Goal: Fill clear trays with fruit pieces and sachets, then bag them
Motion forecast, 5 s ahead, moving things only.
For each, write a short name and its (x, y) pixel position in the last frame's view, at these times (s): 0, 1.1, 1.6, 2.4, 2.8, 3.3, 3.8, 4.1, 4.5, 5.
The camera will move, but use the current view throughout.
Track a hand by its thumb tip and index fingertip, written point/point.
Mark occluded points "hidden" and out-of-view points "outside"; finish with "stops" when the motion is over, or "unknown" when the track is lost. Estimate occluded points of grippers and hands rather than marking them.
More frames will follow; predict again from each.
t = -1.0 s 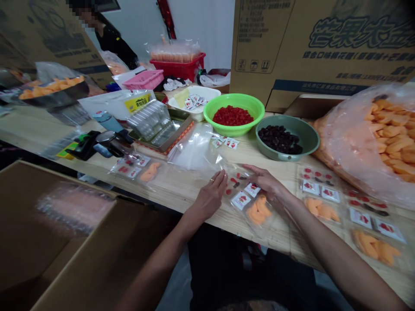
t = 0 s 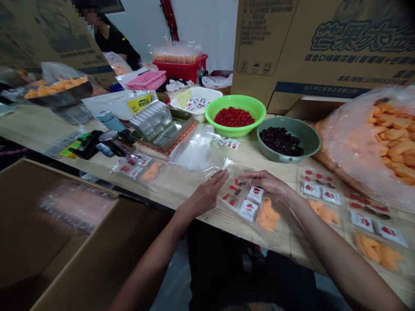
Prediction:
clear tray of fruit pieces and sachets: (252, 202) (243, 194) (255, 201) (256, 200) (254, 198) (248, 195) (239, 194) (234, 191) (229, 187) (231, 175)
clear plastic bag: (228, 177) (230, 176) (234, 182) (243, 186) (242, 185) (241, 189) (237, 191) (234, 190) (228, 186) (231, 175)
left hand: (211, 194)/(230, 174) (212, 190)/(224, 171) (213, 190)/(230, 169) (220, 193)/(237, 174) (218, 193)/(238, 177) (224, 200)/(244, 181) (250, 228)/(251, 201) (241, 222)/(246, 208) (237, 218)/(240, 216) (223, 199)/(226, 198)
right hand: (246, 184)/(240, 178) (245, 175)/(240, 166) (249, 180)/(246, 174) (255, 177)/(247, 169) (252, 176)/(245, 167) (252, 175)/(247, 169) (250, 183)/(250, 176) (237, 191)/(230, 179) (230, 180)/(228, 179) (240, 212)/(228, 210)

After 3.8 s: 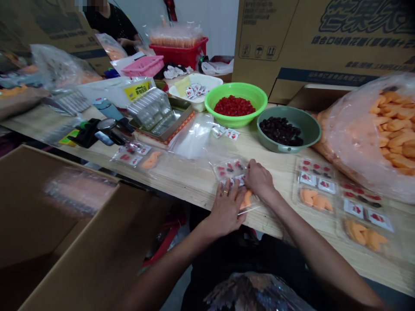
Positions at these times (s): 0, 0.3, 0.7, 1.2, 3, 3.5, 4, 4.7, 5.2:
clear tray of fruit pieces and sachets: (237, 182) (231, 179) (227, 176) (229, 164) hidden (137, 154) stops
clear tray of fruit pieces and sachets: (316, 184) (316, 184) (316, 184) (316, 184) (316, 184) (310, 179) (267, 179) (249, 174) (248, 174)
clear plastic bag: (235, 180) (231, 178) (226, 174) (229, 164) hidden (137, 154) stops
left hand: (245, 214)/(247, 189) (238, 208)/(243, 195) (234, 204)/(236, 202) (221, 187)/(224, 186) unknown
right hand: (248, 172)/(247, 166) (235, 180)/(228, 168) (228, 169)/(226, 168) (236, 199)/(225, 196) (281, 197)/(269, 189) (313, 179)/(320, 171) (277, 181)/(278, 170) (246, 169)/(239, 160) (217, 167)/(215, 165)

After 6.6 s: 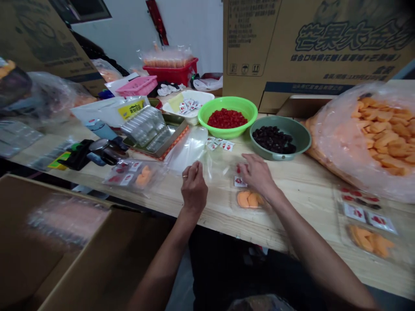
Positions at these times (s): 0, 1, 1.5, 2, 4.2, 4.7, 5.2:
clear tray of fruit pieces and sachets: (249, 184) (272, 208) (259, 211) (260, 207) (240, 199) (239, 199) (237, 194)
clear plastic bag: (217, 162) (224, 162) (229, 167) (225, 168) (233, 194) (233, 196) (232, 189)
left hand: (198, 175)/(204, 163) (216, 176)/(224, 168) (221, 180)/(232, 170) (221, 187)/(235, 175) unknown
right hand: (242, 166)/(242, 157) (265, 186)/(257, 177) (256, 189)/(252, 181) (256, 187)/(247, 175) (244, 178)/(245, 178) stops

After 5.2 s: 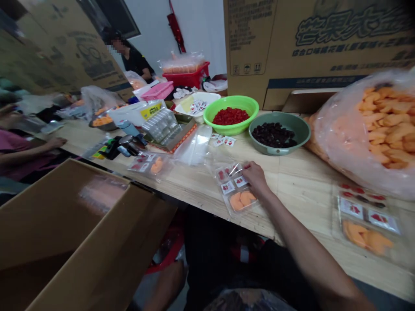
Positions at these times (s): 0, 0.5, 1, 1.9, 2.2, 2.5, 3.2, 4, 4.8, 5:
clear tray of fruit pieces and sachets: (234, 186) (240, 189) (230, 171) (236, 170) (208, 162) (158, 158) (146, 163) stops
clear tray of fruit pieces and sachets: (365, 217) (365, 217) (365, 217) hidden hidden hidden (359, 211) (246, 179) (243, 181) (242, 181)
clear plastic bag: (231, 181) (238, 187) (229, 167) (236, 170) (208, 162) (158, 158) (146, 163) stops
left hand: (190, 260)/(186, 263) (241, 215)/(234, 186) (228, 196)/(223, 178) (210, 181)/(221, 182) (185, 173)/(190, 175) (151, 164)/(152, 164) unknown
right hand: (241, 170)/(243, 171) (240, 175)/(240, 173) (236, 188)/(229, 187) (228, 197)/(216, 200) (233, 212)/(212, 203) (270, 207)/(259, 197) (394, 219)/(402, 208) (255, 188)/(259, 175) (247, 186)/(251, 174) (234, 174)/(231, 164)

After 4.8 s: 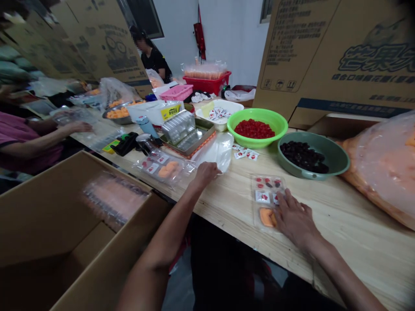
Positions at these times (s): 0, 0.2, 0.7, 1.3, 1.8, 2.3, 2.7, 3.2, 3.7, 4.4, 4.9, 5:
clear tray of fruit pieces and sachets: (270, 200) (271, 201) (271, 201) (271, 201) (271, 201) (271, 201) (271, 201) (273, 199) (265, 198) (288, 233) (279, 215) (278, 213)
clear plastic bag: (219, 155) (220, 159) (220, 161) (224, 162) (223, 159) (225, 162) (228, 163) (235, 172) (235, 173) (237, 170) (247, 173) (247, 173)
left hand: (220, 172)/(216, 173) (230, 175)/(221, 178) (228, 178)/(226, 180) (227, 182)/(226, 179) (221, 175)/(226, 169) (224, 186)/(228, 190) (224, 181)/(230, 183) (234, 194)/(244, 181) (242, 196)/(251, 187) (237, 184)/(248, 175) (244, 192)/(261, 182) (245, 193)/(262, 183)
right hand: (277, 208)/(279, 194) (266, 193)/(261, 181) (237, 181)/(233, 174) (242, 174)/(240, 171) (232, 178)/(234, 161) (246, 174)/(243, 168) (245, 172)/(241, 169) (294, 189)/(291, 182) (273, 187)/(272, 184) (289, 210)/(275, 196) (281, 199)/(272, 183) (281, 199)/(272, 182)

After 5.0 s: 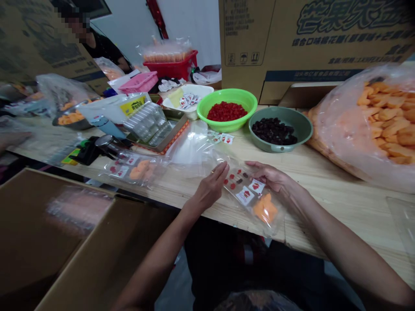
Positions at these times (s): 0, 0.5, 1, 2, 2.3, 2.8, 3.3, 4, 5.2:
clear tray of fruit pieces and sachets: (251, 192) (251, 192) (250, 192) (251, 191) (247, 189) (248, 191) (245, 186) (236, 187) (239, 170)
clear plastic bag: (217, 160) (217, 161) (218, 164) (222, 163) (222, 163) (222, 164) (228, 171) (229, 181) (238, 170)
left hand: (219, 180)/(232, 166) (221, 184)/(232, 169) (218, 185)/(229, 168) (212, 184)/(227, 167) (215, 183)/(227, 167) (215, 186)/(228, 170) (218, 184)/(231, 168) (247, 224)/(243, 192) (228, 194)/(231, 193)
right hand: (252, 178)/(246, 163) (252, 176)/(241, 163) (250, 174)/(241, 165) (243, 173)/(235, 160) (243, 167)/(235, 158) (245, 171)/(235, 161) (245, 167)/(236, 159) (239, 170)/(239, 167) (247, 211)/(232, 207)

